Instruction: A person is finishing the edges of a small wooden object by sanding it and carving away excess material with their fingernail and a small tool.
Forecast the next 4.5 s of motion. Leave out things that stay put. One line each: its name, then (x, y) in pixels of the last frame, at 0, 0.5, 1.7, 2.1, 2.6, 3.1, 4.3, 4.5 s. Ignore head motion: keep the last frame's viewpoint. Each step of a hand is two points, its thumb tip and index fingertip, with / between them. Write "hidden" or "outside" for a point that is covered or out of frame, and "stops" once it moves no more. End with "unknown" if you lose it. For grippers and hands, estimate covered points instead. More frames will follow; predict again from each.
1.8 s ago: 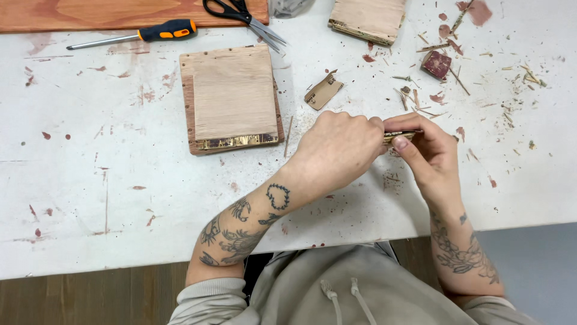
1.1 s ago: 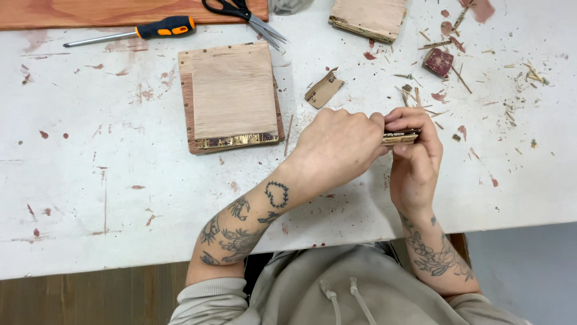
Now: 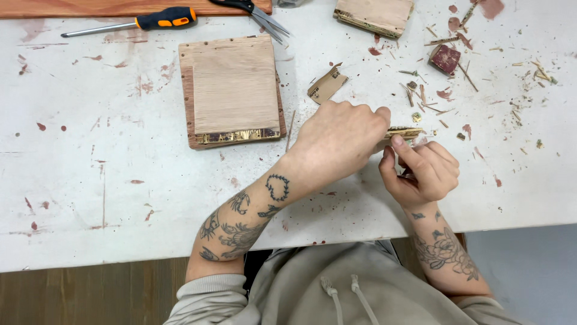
plywood panel with ragged, green-flecked edges: (382, 138) (381, 137) (356, 144) (355, 145) (352, 149) (348, 167) (343, 169) (345, 172)
folded dark red sandpaper piece: (407, 171) (414, 165) (408, 173) (409, 173) (412, 178) (401, 175) (396, 184) (396, 188)
left hand: (364, 133)/(373, 123) (365, 132)/(374, 122) (356, 151)/(347, 137) (356, 151)/(344, 139) (348, 141)/(323, 158) (356, 198)/(356, 160) (312, 168)/(337, 159) (312, 173)/(337, 161)
right hand: (393, 145)/(394, 139) (388, 141)/(396, 142) (374, 139)/(381, 140) (376, 140)/(381, 139) (378, 148)/(381, 147) (376, 151)/(366, 154) (371, 157)/(364, 155) (371, 159)/(364, 159)

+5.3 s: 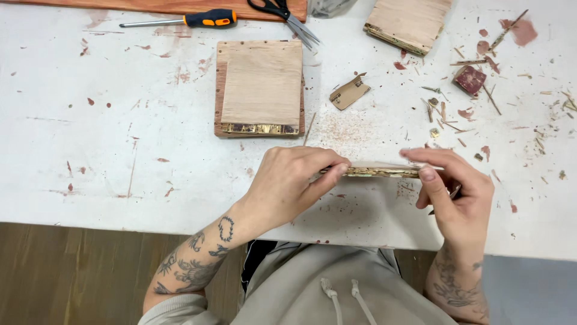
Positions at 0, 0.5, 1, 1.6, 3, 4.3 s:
plywood panel with ragged, green-flecked edges: (375, 172) (378, 169) (378, 151) (383, 142) (352, 96) (352, 113)
folded dark red sandpaper piece: (450, 196) (444, 191) (441, 175) (435, 167) (440, 95) (419, 127)
left hand: (343, 167)/(341, 169) (358, 186)/(351, 164) (356, 173)/(355, 147) (361, 204)/(400, 149) (345, 89)/(371, 101) (301, 98)/(347, 77)
right hand: (430, 163)/(422, 149) (418, 161)/(405, 161) (415, 151)/(424, 123) (415, 155)/(429, 120) (446, 96)/(447, 90) (421, 129)/(418, 117)

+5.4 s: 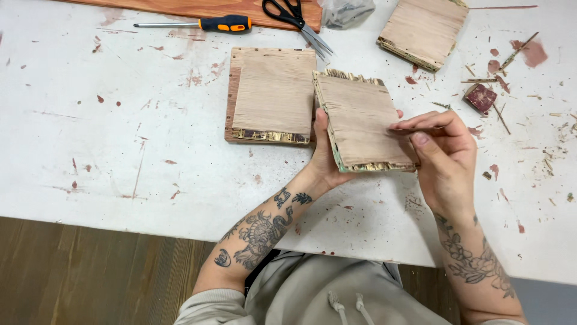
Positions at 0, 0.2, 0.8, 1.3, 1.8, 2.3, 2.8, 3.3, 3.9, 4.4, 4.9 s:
plywood panel with ragged, green-flecked edges: (362, 122) (361, 121) (339, 104) (351, 113) (358, 122) (359, 126) (363, 129) (365, 129) (397, 124) (412, 142) (417, 134)
folded dark red sandpaper piece: (410, 132) (461, 118) (412, 193) (387, 181) (393, 207) (419, 194) (424, 184) (425, 190) (461, 169) (480, 151) (442, 168)
left hand: (311, 102)/(382, 103) (304, 116)/(400, 106) (308, 123)/(384, 103) (274, 150)/(324, 129) (329, 136)/(381, 106) (343, 128)/(377, 106) (359, 123)/(375, 123) (361, 122)/(382, 121) (324, 101)/(403, 111) (390, 134)/(384, 115) (394, 145)/(392, 128)
right hand: (414, 133)/(423, 125) (460, 118)/(472, 118) (415, 192)/(416, 184) (383, 176)/(387, 179) (382, 182)/(381, 187) (393, 184)/(407, 165) (397, 174)/(391, 158) (399, 177)/(396, 161) (429, 146)/(440, 134) (460, 130)/(458, 125) (412, 140)/(434, 126)

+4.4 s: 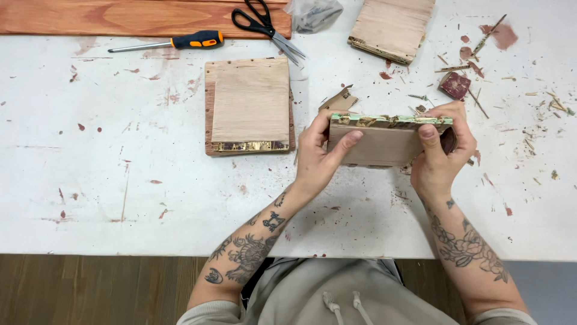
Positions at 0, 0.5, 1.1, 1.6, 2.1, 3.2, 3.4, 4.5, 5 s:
plywood panel with ragged, green-flecked edges: (383, 138) (387, 131) (392, 133) (380, 132) (374, 128) (378, 126) (379, 130) (377, 142) (381, 135)
folded dark red sandpaper piece: (448, 141) (416, 161) (420, 165) (431, 155) (438, 141) (448, 129) (449, 130) (432, 173) (414, 177)
left hand: (359, 133)/(354, 115) (365, 143)/(361, 127) (366, 145)/(364, 129) (349, 137)/(358, 132) (349, 131)/(345, 122) (353, 132)/(348, 122) (354, 132)/(348, 121) (399, 193)/(352, 105) (394, 190)/(376, 115)
right hand: (426, 123)/(426, 117) (385, 136)/(403, 120) (388, 136)/(404, 125) (391, 131)/(421, 115) (399, 117)/(428, 101) (400, 117)/(434, 100) (400, 124)/(433, 109) (385, 155)/(422, 169) (371, 167)/(406, 176)

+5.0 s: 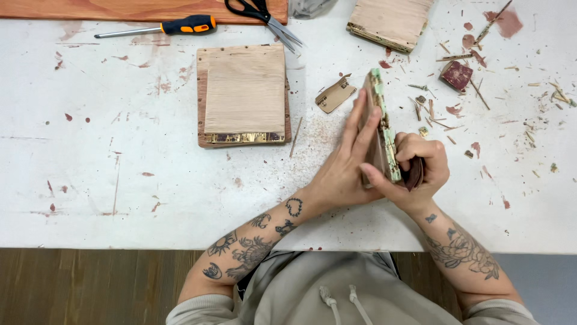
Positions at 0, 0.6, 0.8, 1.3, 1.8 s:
folded dark red sandpaper piece: (414, 172) (415, 157) stops
left hand: (393, 185)/(375, 108) (369, 150)/(384, 118) stops
right hand: (369, 162)/(405, 171) (368, 147)/(399, 123) (368, 148)/(403, 125) (373, 151)/(406, 131) (367, 150)/(404, 127)

